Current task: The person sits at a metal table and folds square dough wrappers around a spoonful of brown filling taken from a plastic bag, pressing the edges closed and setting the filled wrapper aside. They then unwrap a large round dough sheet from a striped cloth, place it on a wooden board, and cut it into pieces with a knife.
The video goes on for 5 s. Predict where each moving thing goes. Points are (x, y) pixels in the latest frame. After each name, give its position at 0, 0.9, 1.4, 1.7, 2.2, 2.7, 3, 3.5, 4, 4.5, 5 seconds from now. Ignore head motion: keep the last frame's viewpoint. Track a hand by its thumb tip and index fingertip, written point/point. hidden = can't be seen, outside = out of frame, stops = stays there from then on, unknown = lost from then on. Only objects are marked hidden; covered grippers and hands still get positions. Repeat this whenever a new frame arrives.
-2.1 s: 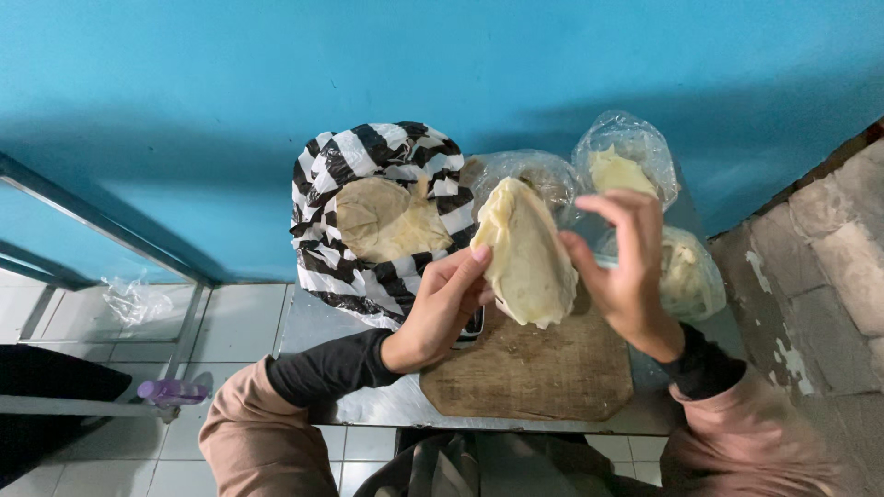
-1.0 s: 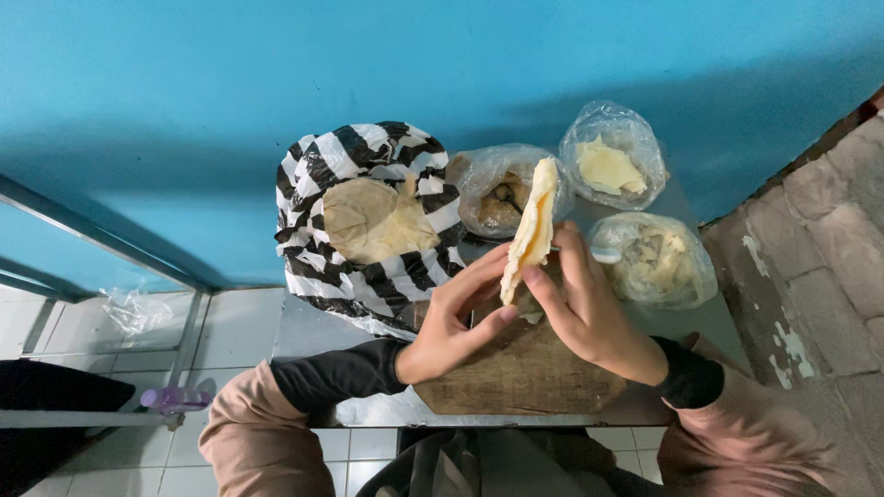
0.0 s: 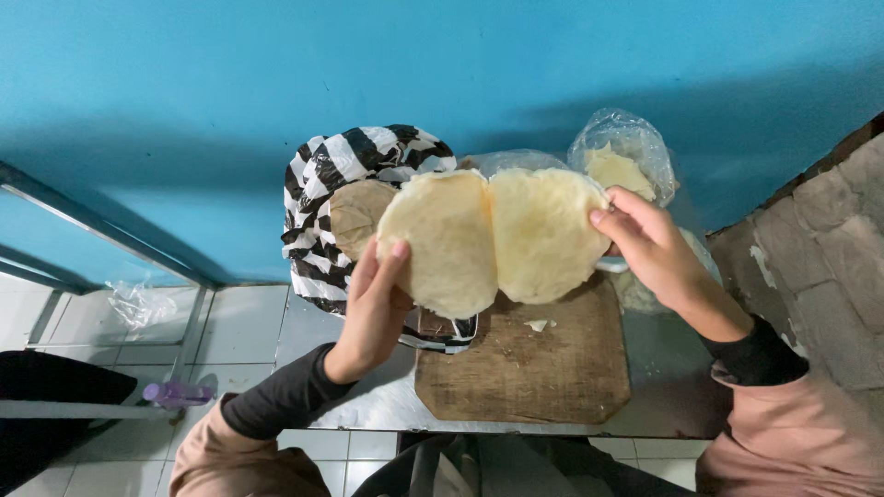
round pale dough sheets: (490, 237) (271, 372) (293, 356) (348, 330) (406, 267) (398, 269) (377, 278) (359, 288) (348, 290) (488, 315) (510, 329)
black and white striped bag: (373, 228) (373, 228) (380, 232) (362, 206) (352, 193) (351, 190) (365, 199) (368, 196) (360, 194) (377, 211) (377, 211)
left hand: (397, 249)/(411, 219) (211, 372)/(223, 338) (242, 346)/(267, 328) (308, 304)/(326, 288) (379, 235)/(393, 233) (382, 228)/(395, 237) (367, 246)/(372, 242) (365, 249)/(376, 243) (345, 258)/(362, 240) (472, 286)/(481, 266) (483, 316)/(482, 265)
right hand: (594, 216)/(590, 222) (367, 197)/(385, 196) (470, 326)/(448, 305) (437, 172)/(433, 159) (408, 233)/(409, 228) (403, 204)/(364, 204) (402, 221)/(384, 211) (403, 196)/(403, 190) (384, 234)/(371, 229) (487, 208)/(460, 217) (530, 310)/(532, 299)

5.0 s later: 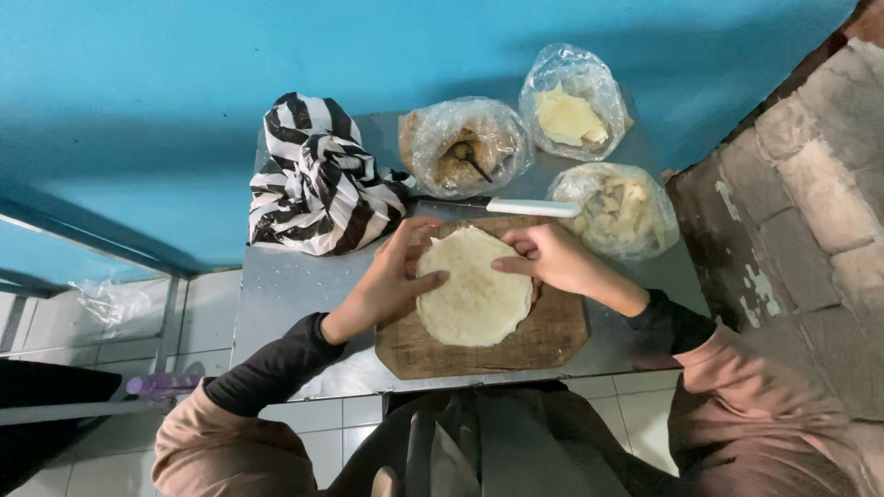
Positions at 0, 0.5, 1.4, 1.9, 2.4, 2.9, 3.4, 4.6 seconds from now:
white-handled knife: (492, 204) (492, 204) (488, 205) (604, 264) (594, 298) (594, 302) (597, 303) (590, 304)
left hand: (447, 277)/(442, 226) (448, 285)/(438, 237) (469, 311)/(466, 279) (469, 327)/(453, 261) (470, 341)/(450, 252) (471, 346)/(452, 252) (473, 345)/(458, 253) (493, 327)/(495, 283)
right hand: (495, 266)/(498, 256) (494, 269)/(496, 249) (524, 216)/(502, 188) (626, 282)/(619, 255) (635, 303)/(558, 286) (624, 307)/(555, 297) (627, 310)/(550, 294) (613, 294)/(531, 298)

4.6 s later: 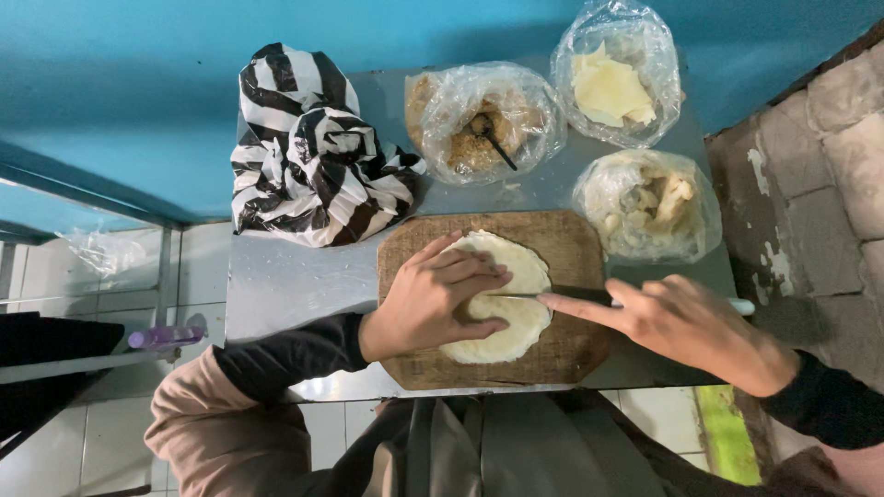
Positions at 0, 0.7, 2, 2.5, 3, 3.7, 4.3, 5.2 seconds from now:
white-handled knife: (608, 300) (604, 290) (590, 290) (577, 293) (570, 292) (552, 291) (534, 288) (514, 289)
left hand: (501, 323)/(506, 275) (503, 321)/(505, 272) (504, 324)/(505, 277) (484, 338)/(506, 279) (488, 335)/(509, 278) (482, 340)/(503, 269) (467, 333)/(461, 292) (468, 325)/(465, 281)
right hand: (635, 290)/(545, 291) (629, 277)/(538, 288) (617, 283)/(539, 292) (601, 281)/(518, 289) (588, 294)/(508, 285) (566, 300)/(489, 287) (549, 302)/(468, 292) (530, 295)/(457, 285)

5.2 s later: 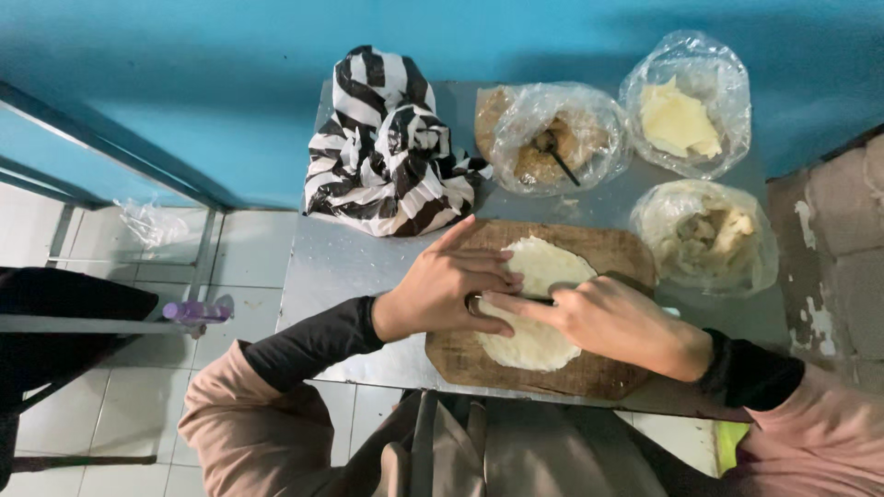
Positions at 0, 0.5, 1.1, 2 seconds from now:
white-handled knife: (555, 302) (560, 302) (696, 294) (595, 219)
left hand: (506, 331)/(508, 288) (506, 336)/(506, 293) (503, 331)/(509, 288) (505, 291)/(502, 240)
right hand: (570, 311)/(500, 291) (575, 325)/(496, 290) (694, 316)/(705, 253) (553, 262)/(575, 236)

